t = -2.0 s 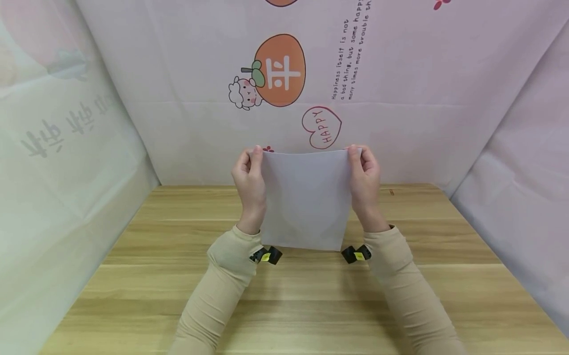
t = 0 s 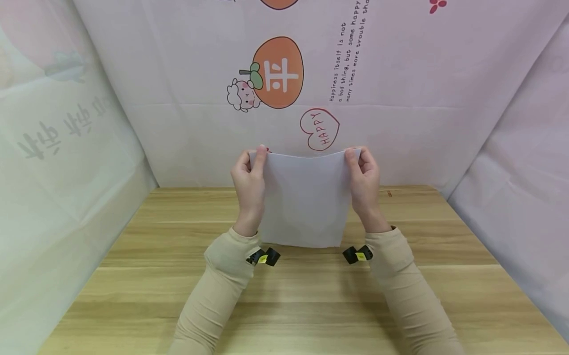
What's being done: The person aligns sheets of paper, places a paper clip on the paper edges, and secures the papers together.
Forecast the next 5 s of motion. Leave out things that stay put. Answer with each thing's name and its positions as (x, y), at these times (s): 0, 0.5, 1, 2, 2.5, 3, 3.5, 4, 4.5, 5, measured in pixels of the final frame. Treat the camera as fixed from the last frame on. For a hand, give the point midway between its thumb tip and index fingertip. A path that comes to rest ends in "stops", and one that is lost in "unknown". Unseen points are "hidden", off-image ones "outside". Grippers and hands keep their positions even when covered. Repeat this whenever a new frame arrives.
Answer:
left hand: (272, 152) (272, 155) (267, 160) (263, 160) (263, 161) (268, 163) stops
right hand: (353, 152) (352, 156) (355, 156) (360, 163) (362, 169) (364, 172) (365, 182) (361, 192) (365, 196) (371, 195)

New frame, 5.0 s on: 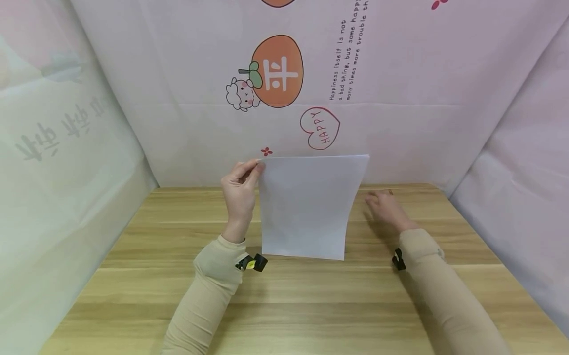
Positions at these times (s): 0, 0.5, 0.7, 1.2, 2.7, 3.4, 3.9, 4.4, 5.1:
small red paper clip: (391, 192) (391, 192) (391, 192) hidden hidden (381, 193) stops
right hand: (372, 195) (381, 200) (383, 200) (390, 199) (394, 198) (396, 196) (389, 193) stops

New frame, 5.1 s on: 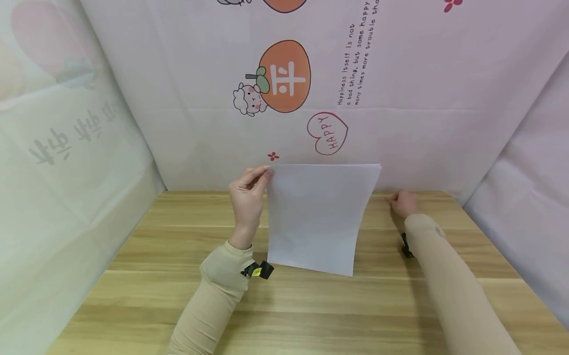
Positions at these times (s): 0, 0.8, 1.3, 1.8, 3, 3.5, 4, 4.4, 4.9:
small red paper clip: (389, 199) (391, 197) (390, 196) (391, 195) (389, 196) (389, 194) (389, 193) (388, 191) (387, 188)
right hand: (396, 202) (400, 199) (400, 195) (401, 193) (396, 192) (396, 190) (396, 187) (395, 185) (395, 182)

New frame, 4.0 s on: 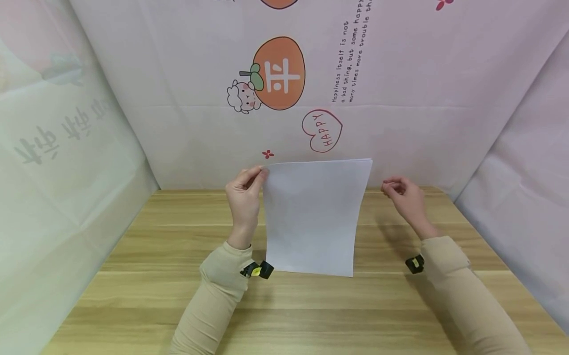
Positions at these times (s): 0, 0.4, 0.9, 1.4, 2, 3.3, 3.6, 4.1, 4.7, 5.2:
small red paper clip: (383, 189) (382, 187) (381, 184) (382, 181) (381, 179) (353, 172) (347, 167) (333, 165) (320, 167) (309, 166)
right hand: (390, 183) (389, 182) (389, 179) (391, 177) (391, 175) (363, 168) (356, 164) (343, 160) (331, 162) (320, 163)

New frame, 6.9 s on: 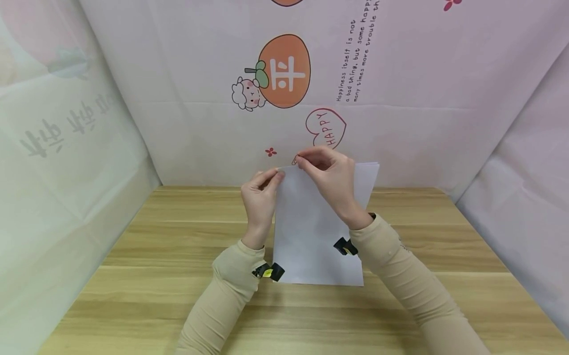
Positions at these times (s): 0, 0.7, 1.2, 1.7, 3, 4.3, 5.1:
right hand: (304, 157) (302, 160) (300, 161) (299, 161) (297, 161) (297, 166) (298, 170)

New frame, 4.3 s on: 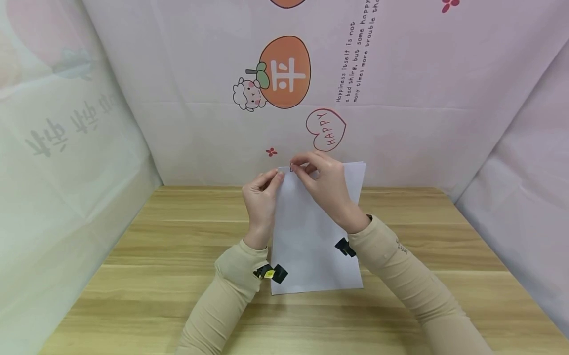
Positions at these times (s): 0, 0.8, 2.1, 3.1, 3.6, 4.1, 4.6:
right hand: (298, 166) (298, 169) (300, 170) (304, 169) (322, 167) (339, 164) (360, 162)

